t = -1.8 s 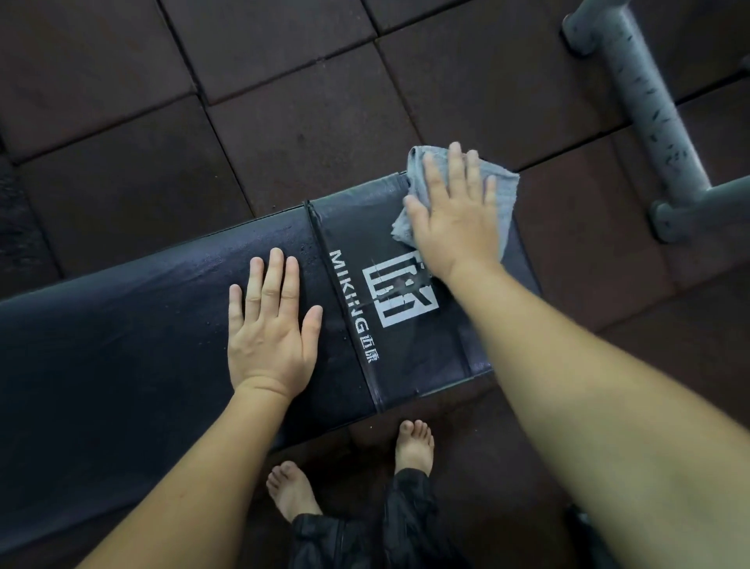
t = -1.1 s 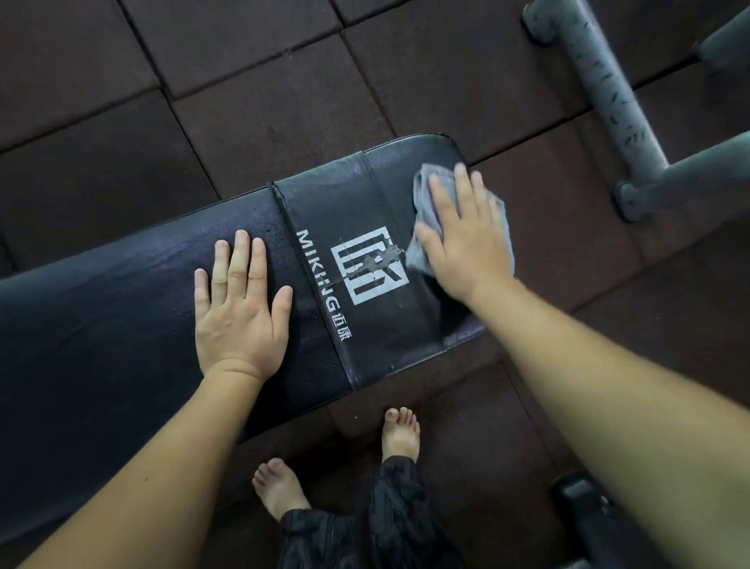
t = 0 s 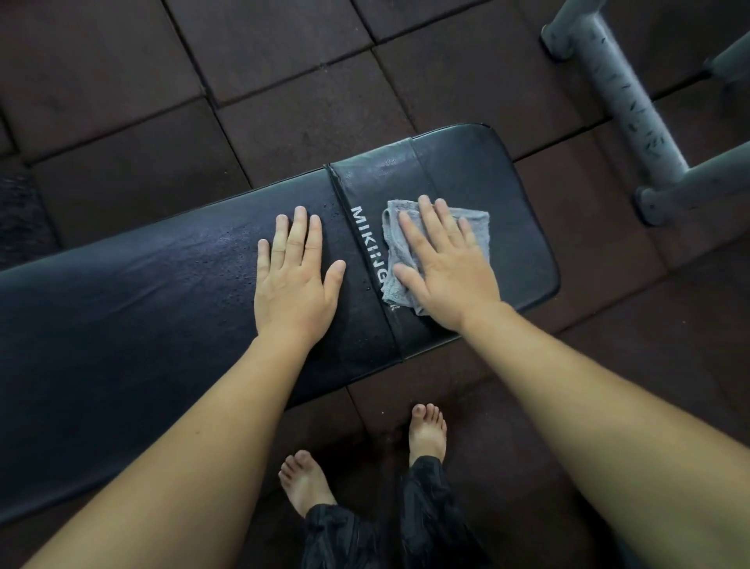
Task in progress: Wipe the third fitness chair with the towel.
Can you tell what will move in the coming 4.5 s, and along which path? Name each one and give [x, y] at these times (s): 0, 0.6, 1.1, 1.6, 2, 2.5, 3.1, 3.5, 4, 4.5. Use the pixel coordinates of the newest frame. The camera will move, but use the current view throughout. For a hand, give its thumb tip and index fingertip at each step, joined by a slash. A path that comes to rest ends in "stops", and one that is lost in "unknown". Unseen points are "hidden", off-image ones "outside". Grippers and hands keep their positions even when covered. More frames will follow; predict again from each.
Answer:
gray towel: [435, 252] [282, 208] [293, 212] [297, 222] [315, 305] [304, 252] [268, 224] [208, 246] [212, 263] [283, 296]
left hand: [334, 259]/[307, 217] [208, 305]/[176, 260] [206, 305]/[174, 260] [205, 303]/[172, 259] [204, 301]/[173, 257] [115, 326]/[83, 281] [107, 335]/[75, 288] stops
right hand: [395, 270]/[407, 220] [239, 223]/[247, 176] [253, 224]/[262, 174] [260, 239]/[274, 188] [273, 312]/[282, 254] [264, 269]/[279, 217] [221, 239]/[244, 190] [164, 262]/[183, 211] [187, 274]/[208, 220] [241, 310]/[271, 255]

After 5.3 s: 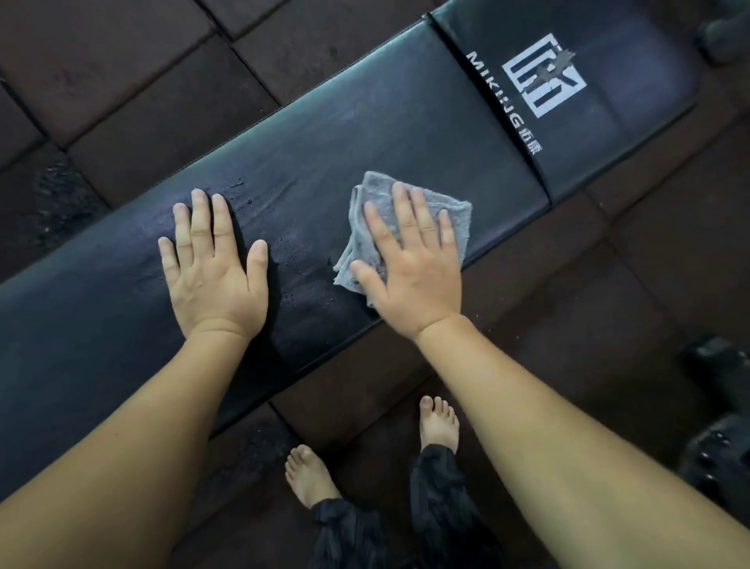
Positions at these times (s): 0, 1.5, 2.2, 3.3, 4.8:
gray towel: [402, 236] [317, 312] [324, 322] [255, 289] [176, 237]
left hand: [253, 243]/[209, 202] [186, 323]/[150, 276] [117, 350]/[81, 298] [119, 352]/[83, 304] [119, 354]/[84, 307]
right hand: [365, 257]/[383, 202] [274, 314]/[308, 251] [287, 306]/[345, 261] [192, 288]/[231, 224] [110, 254]/[122, 187]

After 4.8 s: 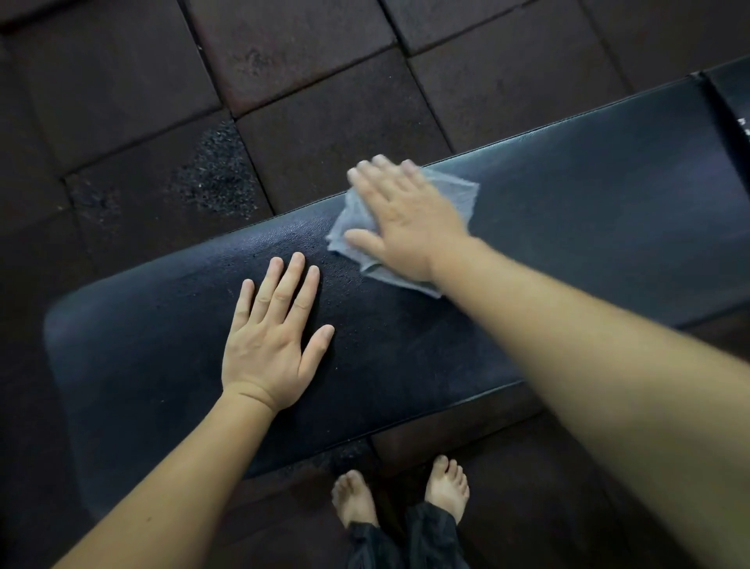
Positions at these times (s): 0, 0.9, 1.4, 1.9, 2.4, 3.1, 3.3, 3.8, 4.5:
gray towel: [402, 226] [394, 227] [330, 241] [298, 359] [311, 274] [420, 297] [339, 338] [364, 386] [302, 411]
left hand: [321, 322]/[304, 269] [197, 344]/[172, 294] [195, 351]/[167, 300] stops
right hand: [350, 228]/[365, 169] [325, 206]/[370, 165] [269, 217]/[322, 176] [245, 347]/[288, 287] [265, 269]/[296, 212] [358, 280]/[417, 241] [312, 328]/[353, 272] [324, 379]/[366, 326] [257, 408]/[306, 359]

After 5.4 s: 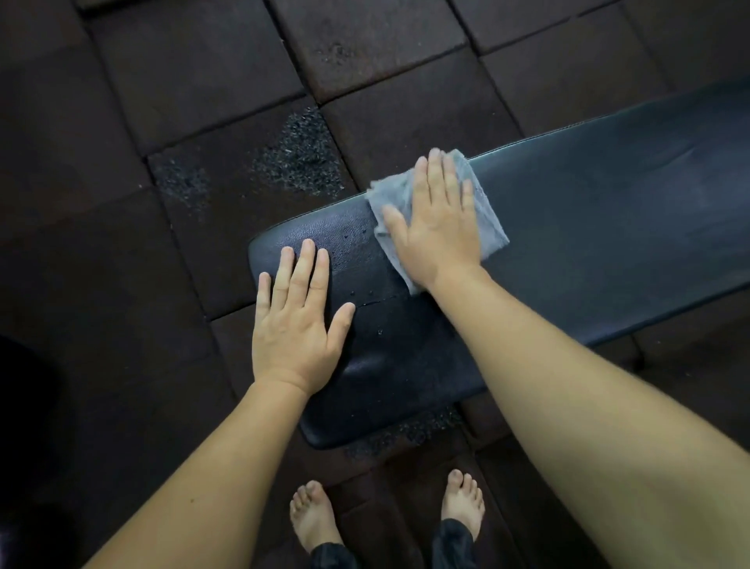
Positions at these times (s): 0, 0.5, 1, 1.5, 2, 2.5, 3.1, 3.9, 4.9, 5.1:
gray towel: [436, 218] [424, 220] [383, 248] [339, 243] [311, 251] [305, 269] [333, 341] [341, 332] [445, 279] [434, 342]
left hand: [343, 301]/[313, 252] [342, 303]/[314, 252] [272, 365]/[251, 305] [288, 394]/[255, 303] [300, 419]/[261, 318] [303, 422]/[263, 324] [308, 437]/[268, 334] [314, 447]/[273, 347] stops
right hand: [394, 208]/[432, 165] [381, 216]/[418, 171] [335, 240]/[378, 191] [283, 235]/[318, 176] [253, 260]/[263, 210] [260, 306]/[266, 247] [281, 360]/[284, 296] [288, 368]/[304, 306] [385, 293]/[429, 238] [386, 368]/[414, 301]

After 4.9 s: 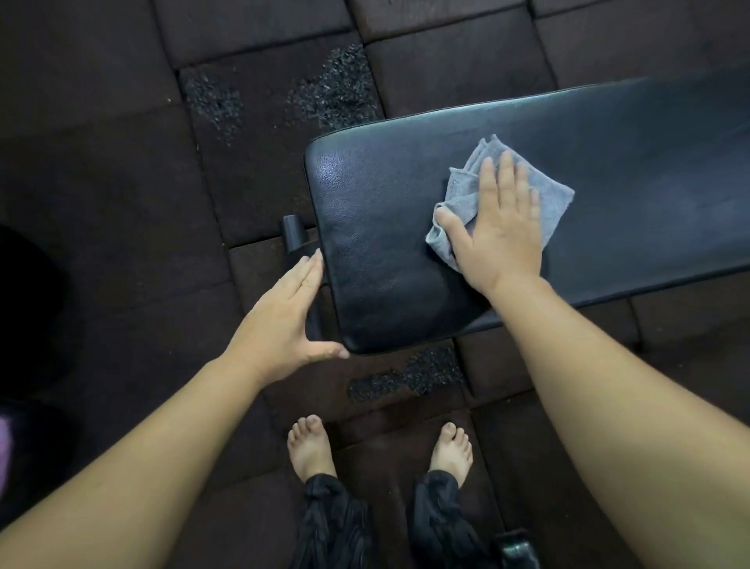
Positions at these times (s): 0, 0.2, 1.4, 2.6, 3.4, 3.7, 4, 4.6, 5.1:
gray towel: [499, 208] [481, 266] [391, 180] [383, 257] [376, 244] [381, 249] [386, 243] [376, 240] [376, 219]
left hand: [351, 355]/[318, 251] [351, 354]/[317, 249] [352, 350]/[317, 251] [349, 349]/[317, 251] [356, 331]/[317, 267] [371, 273]/[338, 209] [355, 222]/[353, 199] [336, 300]/[336, 287] [342, 194]/[318, 181]
right hand: [439, 214]/[488, 167] [431, 285]/[465, 227] [336, 223]/[358, 158] [337, 280]/[350, 215] [375, 261]/[366, 210] [396, 238]/[398, 219] [413, 208]/[416, 202] [423, 315]/[416, 304] [405, 190]/[398, 170]

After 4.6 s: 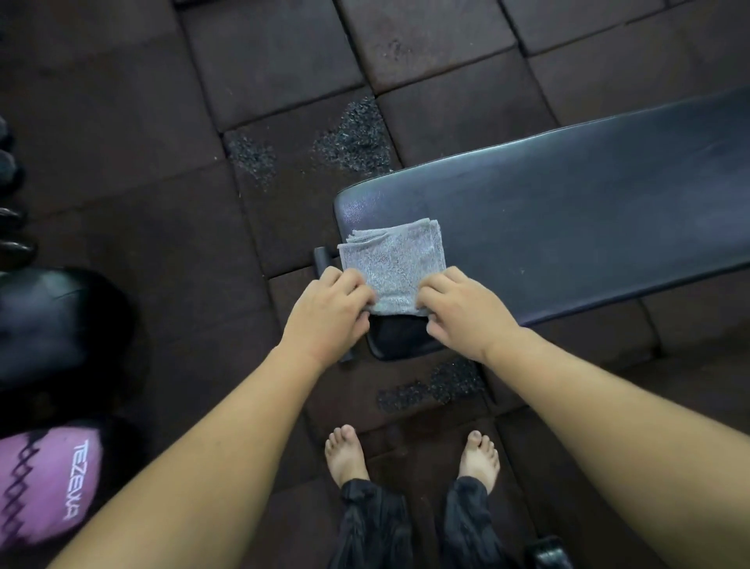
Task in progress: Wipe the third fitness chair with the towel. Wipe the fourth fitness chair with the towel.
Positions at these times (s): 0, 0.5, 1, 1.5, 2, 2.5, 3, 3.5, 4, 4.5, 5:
gray towel: [394, 267] [392, 251] [399, 259] [499, 252] hidden hidden hidden hidden hidden hidden hidden
left hand: [364, 317]/[364, 306] [365, 234]/[345, 224] [381, 261]/[377, 260] [486, 276]/[460, 224] unknown
right hand: [435, 325]/[429, 317] [414, 227]/[408, 210] [413, 268]/[430, 261] [519, 205]/[451, 217] unknown

